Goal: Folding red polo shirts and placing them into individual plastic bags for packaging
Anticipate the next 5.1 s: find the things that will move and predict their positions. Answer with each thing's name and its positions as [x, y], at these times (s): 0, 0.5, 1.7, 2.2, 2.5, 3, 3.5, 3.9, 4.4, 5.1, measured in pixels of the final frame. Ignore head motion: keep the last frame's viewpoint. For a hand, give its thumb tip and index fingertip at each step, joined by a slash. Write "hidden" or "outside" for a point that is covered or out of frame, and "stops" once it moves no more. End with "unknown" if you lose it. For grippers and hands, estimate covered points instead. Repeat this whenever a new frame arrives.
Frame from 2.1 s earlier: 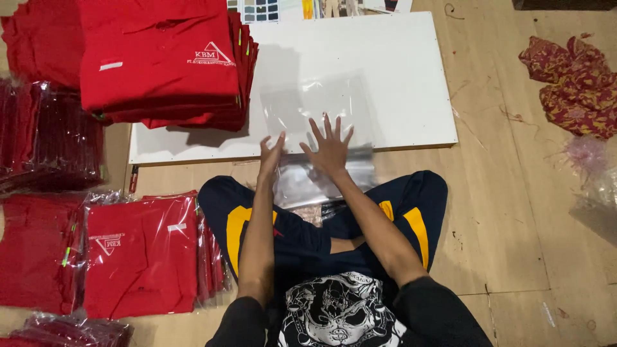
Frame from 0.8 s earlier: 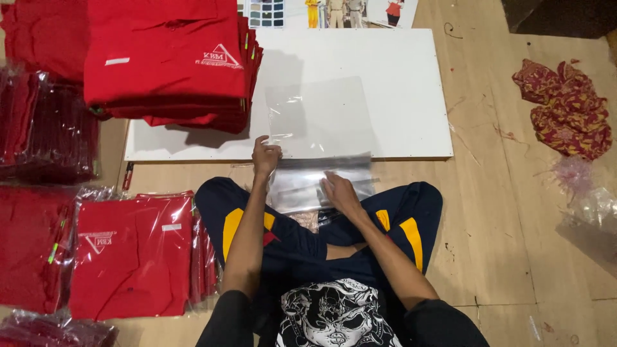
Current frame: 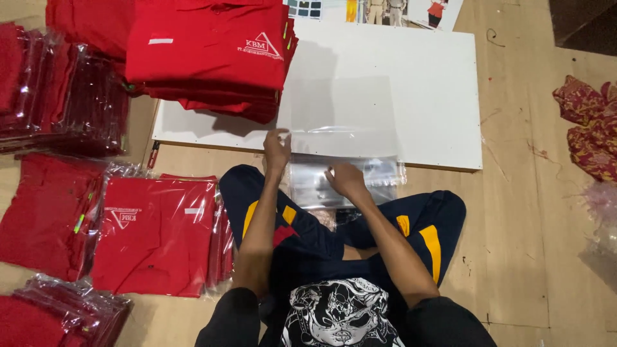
clear plastic bag: [343, 121] [369, 120] stops
stack of folded red polo shirts: [206, 48] [206, 48] [206, 42] [209, 49] [221, 59] [244, 90] [309, 135] [379, 140] [446, 131] [468, 126]
red polo shirt with reflective stripe: [206, 39] [206, 39] [207, 32] [212, 42] [224, 51] [246, 82] [309, 130] [377, 135] [440, 127] [457, 125]
left hand: [288, 136]/[289, 131] [243, 100]/[251, 108] [209, 65]/[213, 100] [189, 76]/[203, 103] [213, 84]/[200, 106] [205, 162]/[215, 159] [252, 140]/[262, 139] [336, 148]/[333, 143] [416, 146]/[394, 127] [430, 148]/[415, 121]
right hand: [328, 173]/[331, 172] [291, 103]/[276, 107] [261, 78]/[272, 92] [259, 86]/[273, 91] [274, 105]/[274, 100] [315, 103]/[302, 101] [365, 142]/[362, 132] [424, 150]/[428, 137] [474, 157]/[498, 158] [481, 149]/[466, 165]

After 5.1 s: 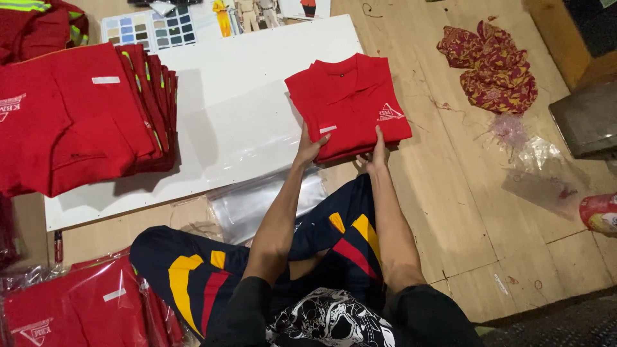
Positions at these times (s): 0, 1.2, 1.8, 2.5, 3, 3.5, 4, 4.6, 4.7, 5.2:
red polo shirt with reflective stripe: [349, 105] [354, 100] [355, 103] [345, 102] [355, 107] [349, 118] [350, 130] [360, 115] stops
left hand: [333, 135]/[313, 112] [331, 153]/[344, 132] [319, 138]/[305, 132] [312, 137]/[307, 144] [318, 141]/[306, 129] [318, 135]/[305, 128] [318, 139]/[307, 126] [357, 138]/[340, 102] [365, 140]/[352, 102] [341, 127]/[342, 116]
right hand: [375, 122]/[373, 139] [370, 129]/[379, 139] [390, 122]/[395, 134] [390, 123]/[395, 129] [394, 131]/[417, 135] [393, 133]/[404, 129] [380, 125]/[389, 127] [363, 117]/[361, 115] [356, 108]/[361, 117] [354, 111]/[369, 115]

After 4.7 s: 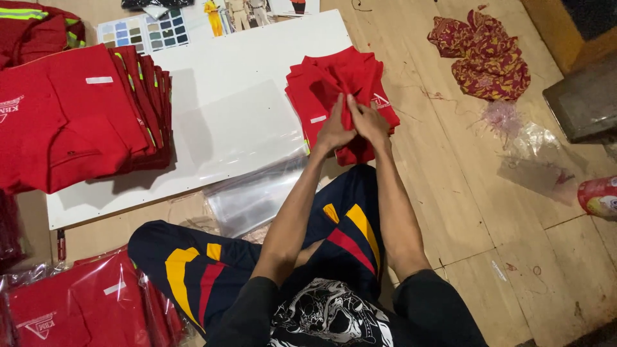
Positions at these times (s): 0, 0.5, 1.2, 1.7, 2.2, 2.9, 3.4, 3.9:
red polo shirt with reflective stripe: [353, 106] [356, 106] [331, 106] [279, 146] [267, 158] [271, 160] [275, 161] [279, 158]
left hand: [358, 130]/[343, 93] [334, 118]/[335, 108] [276, 211]/[281, 184] [262, 194]/[268, 178] [257, 193]/[261, 177] [255, 194]/[258, 192] [255, 192]/[257, 187] [260, 196]/[256, 181]
right hand: [348, 98]/[355, 108] [346, 103]/[362, 106] [334, 108]/[345, 101] [281, 151]/[291, 140] [269, 165]/[274, 157] [271, 162]/[278, 156] [276, 167]/[282, 160] [279, 163]/[288, 153]

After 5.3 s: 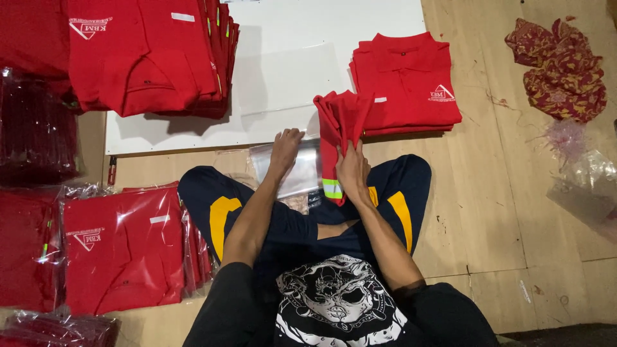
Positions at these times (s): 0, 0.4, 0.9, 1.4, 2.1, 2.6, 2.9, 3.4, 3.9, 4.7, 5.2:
clear plastic bag: [289, 93] [287, 85] [291, 74] [295, 81] [307, 76] [306, 73] [306, 75] [306, 76] [314, 68] [312, 82] [314, 89]
red polo shirt with reflective stripe: [340, 141] [345, 136] [350, 137] [342, 141] [332, 141] [341, 133] [337, 135] [340, 131] [342, 129] [327, 123] [325, 128]
left hand: [298, 144]/[304, 134] [288, 108]/[291, 95] [299, 97]/[304, 86] [299, 123]/[303, 109] [295, 110]/[300, 88] [296, 111]/[304, 90] [300, 96]/[308, 85] [325, 103]/[330, 94] [336, 105]/[340, 99] [336, 127]/[343, 119] [263, 121]/[272, 120]
right hand: [340, 149]/[346, 143] [342, 147]/[348, 141] [347, 148]/[353, 143] [343, 152]/[346, 146] [349, 159]/[344, 150] [350, 154]/[348, 141] [349, 155]/[345, 144] [345, 148]/[342, 139] [345, 145]/[341, 136] [337, 142]/[341, 130] [337, 140]/[332, 140]

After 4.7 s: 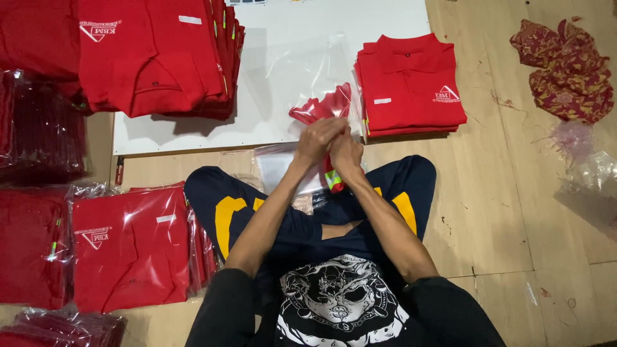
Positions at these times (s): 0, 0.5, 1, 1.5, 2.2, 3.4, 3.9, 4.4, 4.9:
clear plastic bag: [313, 85] [315, 91] [319, 96] [311, 98] [313, 100] [317, 107] [317, 112] [316, 117] [318, 118]
red polo shirt with reflective stripe: [330, 125] [327, 130] [323, 126] [324, 124] [326, 116] [317, 118] [319, 114] [318, 126] [321, 127]
left hand: [338, 129]/[345, 121] [266, 123]/[275, 123] [303, 127]/[318, 126] [310, 133]/[274, 93] [324, 139]/[329, 110] [299, 130]/[310, 142] [274, 130]/[287, 127] [281, 131]/[275, 126] [277, 135]/[269, 129]
right hand: [340, 144]/[344, 131] [340, 142]/[335, 142] [324, 133]/[329, 134] [329, 138]/[328, 134] [331, 135]/[331, 133] [318, 125]/[323, 125] [313, 127]/[323, 112] [308, 124]/[310, 113] [283, 120]/[280, 109]

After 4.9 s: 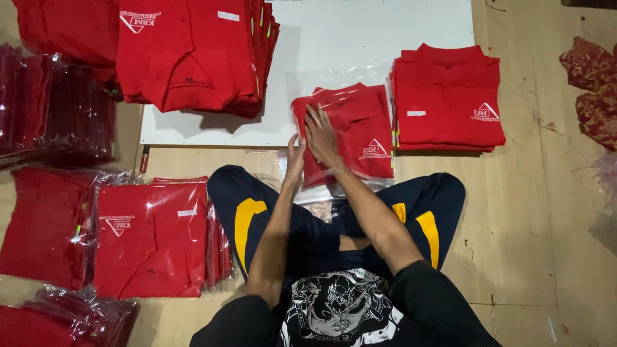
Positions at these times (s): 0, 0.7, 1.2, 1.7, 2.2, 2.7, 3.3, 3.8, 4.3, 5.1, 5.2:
left hand: [299, 140]/[292, 134] [300, 146]/[295, 141] [302, 145]/[296, 139] [302, 148]/[293, 141] [298, 143]/[296, 136] [291, 142]/[292, 138] [309, 147]/[296, 135] [308, 151]/[297, 136] [305, 150]/[296, 137] [300, 154]/[292, 157] [303, 163]/[294, 164]
right hand: [306, 126]/[304, 115] [302, 132]/[301, 118] [300, 128]/[303, 112] [296, 126]/[296, 110] [291, 125]/[290, 110] [290, 121]/[293, 108] [351, 116]/[371, 104] [352, 108]/[371, 104] [357, 107]/[379, 104] [383, 164]/[392, 160] [366, 172]/[377, 166]

